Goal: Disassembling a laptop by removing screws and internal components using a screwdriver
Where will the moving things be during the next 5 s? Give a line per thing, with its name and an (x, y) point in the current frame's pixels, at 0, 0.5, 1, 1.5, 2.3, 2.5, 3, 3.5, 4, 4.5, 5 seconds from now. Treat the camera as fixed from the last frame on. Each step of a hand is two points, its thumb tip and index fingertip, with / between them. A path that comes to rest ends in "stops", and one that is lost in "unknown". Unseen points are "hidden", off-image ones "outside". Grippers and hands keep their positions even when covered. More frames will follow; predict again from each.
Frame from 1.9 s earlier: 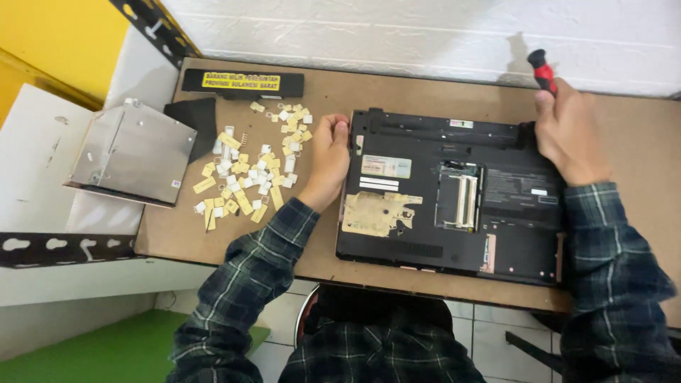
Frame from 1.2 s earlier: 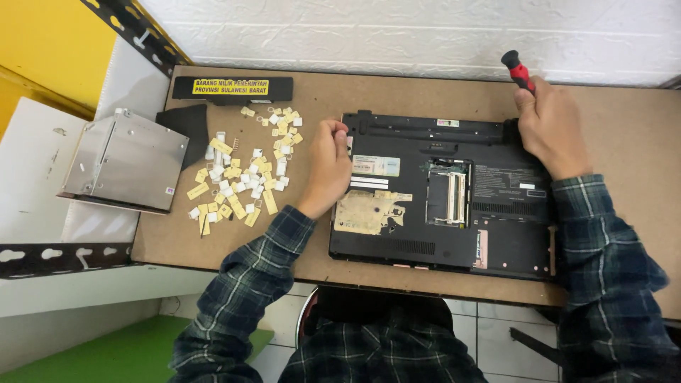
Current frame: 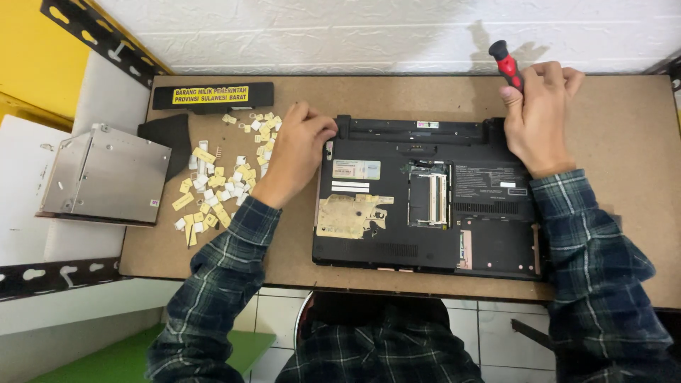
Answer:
red and black screwdriver: (511, 72) (512, 72) (510, 72) (510, 71) (510, 72) (510, 70) (509, 74) (510, 73) (510, 72) (515, 69) (320, 88)
left hand: (332, 130)/(335, 129) (348, 150)/(346, 131) (335, 139)/(322, 106) (275, 168)/(270, 133) (313, 157)/(290, 120) (327, 132)/(310, 101) (327, 130)/(332, 104) (329, 134)/(324, 93) (331, 137)/(310, 91) (318, 126)/(311, 91) (321, 97)/(323, 87)
right hand: (507, 88)/(517, 96) (508, 86)/(519, 99) (506, 85)/(518, 97) (505, 91)/(517, 100) (505, 93)/(518, 104) (506, 88)/(518, 101) (505, 92)/(517, 102) (507, 91)/(517, 101) (506, 90)/(517, 102) (511, 91)/(513, 98) (345, 117)/(335, 118)

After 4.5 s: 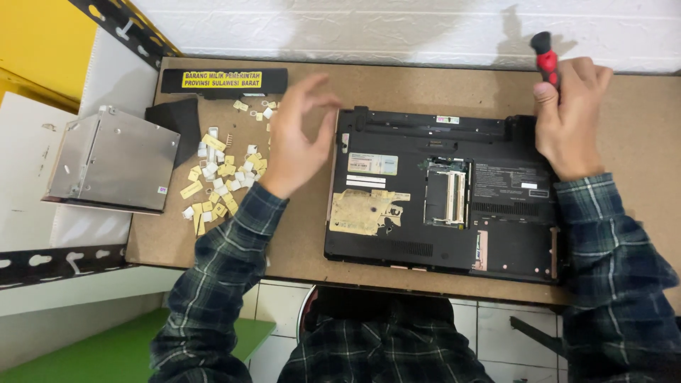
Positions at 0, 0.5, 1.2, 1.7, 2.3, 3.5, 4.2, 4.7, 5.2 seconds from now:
red and black screwdriver: (548, 65) (346, 77) (311, 88) (315, 90) (328, 97) (338, 69) (355, 83) (352, 76) (349, 81)
left hand: (337, 116)/(332, 80) (348, 87)/(351, 76) (307, 90)/(302, 82) (311, 92)/(305, 86) (334, 103)/(328, 94) (364, 85)/(355, 67) (357, 96)/(360, 66) (366, 95)/(361, 59) (354, 89)/(358, 63)
right hand: (544, 88)/(542, 95) (372, 109)/(358, 110) (386, 93)/(382, 94) (386, 92)/(383, 96) (370, 108)/(364, 104) (339, 107)/(344, 107) (347, 106)/(338, 103) (341, 101)/(332, 97) (347, 105)/(343, 107)

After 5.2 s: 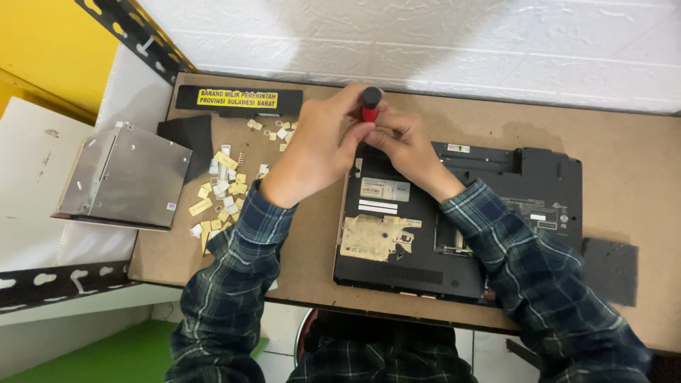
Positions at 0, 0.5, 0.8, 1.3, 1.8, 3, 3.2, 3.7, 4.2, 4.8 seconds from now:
left hand: (377, 123)/(383, 99) (381, 135)/(383, 109) (385, 123)/(381, 112) (379, 123)/(379, 95) (379, 123)/(379, 100) (389, 134)/(384, 93) (384, 126)/(380, 108) stops
right hand: (363, 133)/(359, 135) (357, 141)/(354, 130) (359, 137)/(356, 130) (353, 136)/(352, 129) (356, 134)/(351, 124) (354, 137)/(355, 134) (357, 140)/(360, 125) (358, 141)/(356, 125) (353, 144)/(350, 126) (351, 135)/(346, 130)

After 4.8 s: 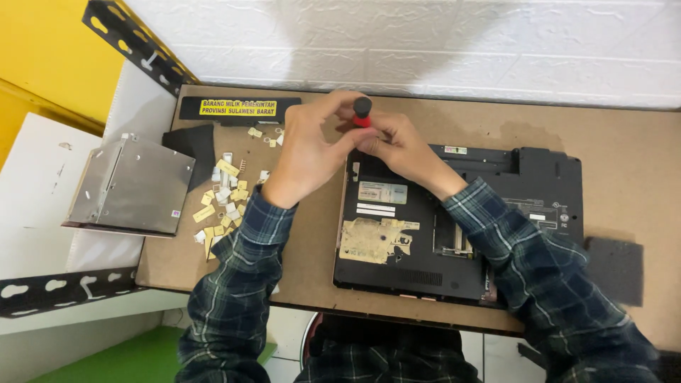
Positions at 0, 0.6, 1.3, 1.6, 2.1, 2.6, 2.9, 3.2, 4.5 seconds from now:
left hand: (375, 131)/(372, 106) (374, 132)/(366, 114) (384, 139)/(370, 108) (377, 132)/(375, 106) (373, 129)/(363, 116) (377, 128)/(374, 111) (382, 131)/(374, 109) (371, 122)/(368, 110) (355, 119)/(361, 93)
right hand: (346, 142)/(341, 138) (351, 133)/(348, 134) (345, 149)/(349, 142) (348, 144)/(351, 142) (355, 137)/(349, 130) (351, 143)/(350, 129) (349, 146)/(351, 134) (357, 136)/(352, 135) (372, 127)/(368, 108)

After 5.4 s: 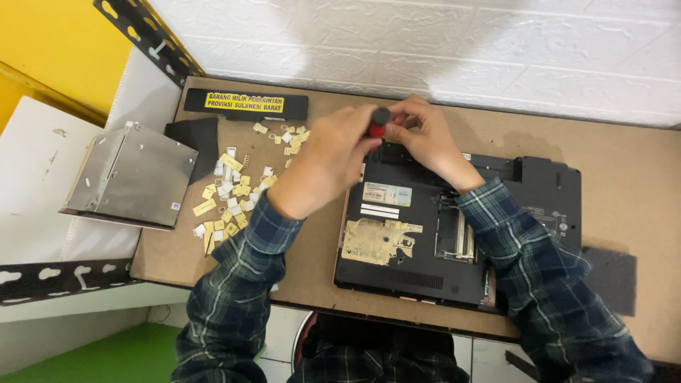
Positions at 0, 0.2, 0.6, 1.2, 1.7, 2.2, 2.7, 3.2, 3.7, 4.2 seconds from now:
red and black screwdriver: (377, 129) (376, 126) (372, 125) (436, 112) (570, 119) (580, 120) (553, 124) (591, 133) (577, 150) (577, 148)
left hand: (378, 137)/(382, 121) (378, 134)/(379, 112) (373, 134)/(391, 116) (304, 148)/(300, 114) (249, 152)/(251, 152) (289, 159)/(282, 141) (394, 228)/(394, 204) (386, 228)/(390, 218) (364, 219)/(364, 208) (372, 177)/(371, 160)
right hand: (382, 129)/(379, 113) (381, 131)/(380, 115) (369, 158)/(373, 134) (446, 134)/(429, 135) (548, 139)/(550, 141) (572, 140)/(568, 138) (571, 141)/(560, 150) (587, 153)/(587, 165) (560, 165)/(596, 191) (552, 163)/(582, 185)

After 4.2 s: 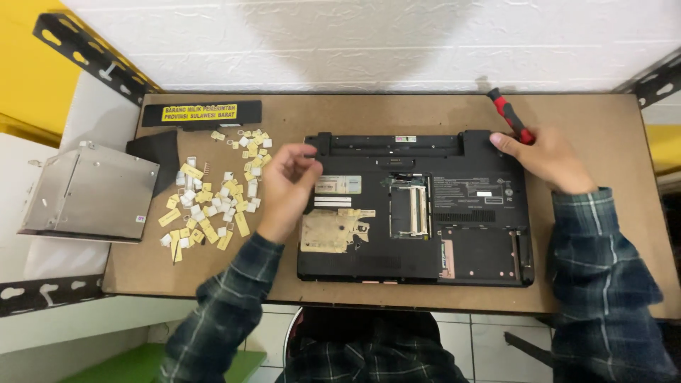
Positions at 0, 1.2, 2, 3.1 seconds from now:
black laptop: (413, 210) (423, 198) (407, 198) (411, 201)
red and black screwdriver: (512, 118) (668, 64) (541, 94) (577, 86)
left hand: (320, 167)/(316, 151) (282, 138)/(263, 133) (309, 136)/(296, 128) (486, 182)/(508, 192)
right hand: (492, 135)/(522, 153) (559, 119)/(572, 87) (507, 136)/(508, 125) (543, 110)/(547, 106)

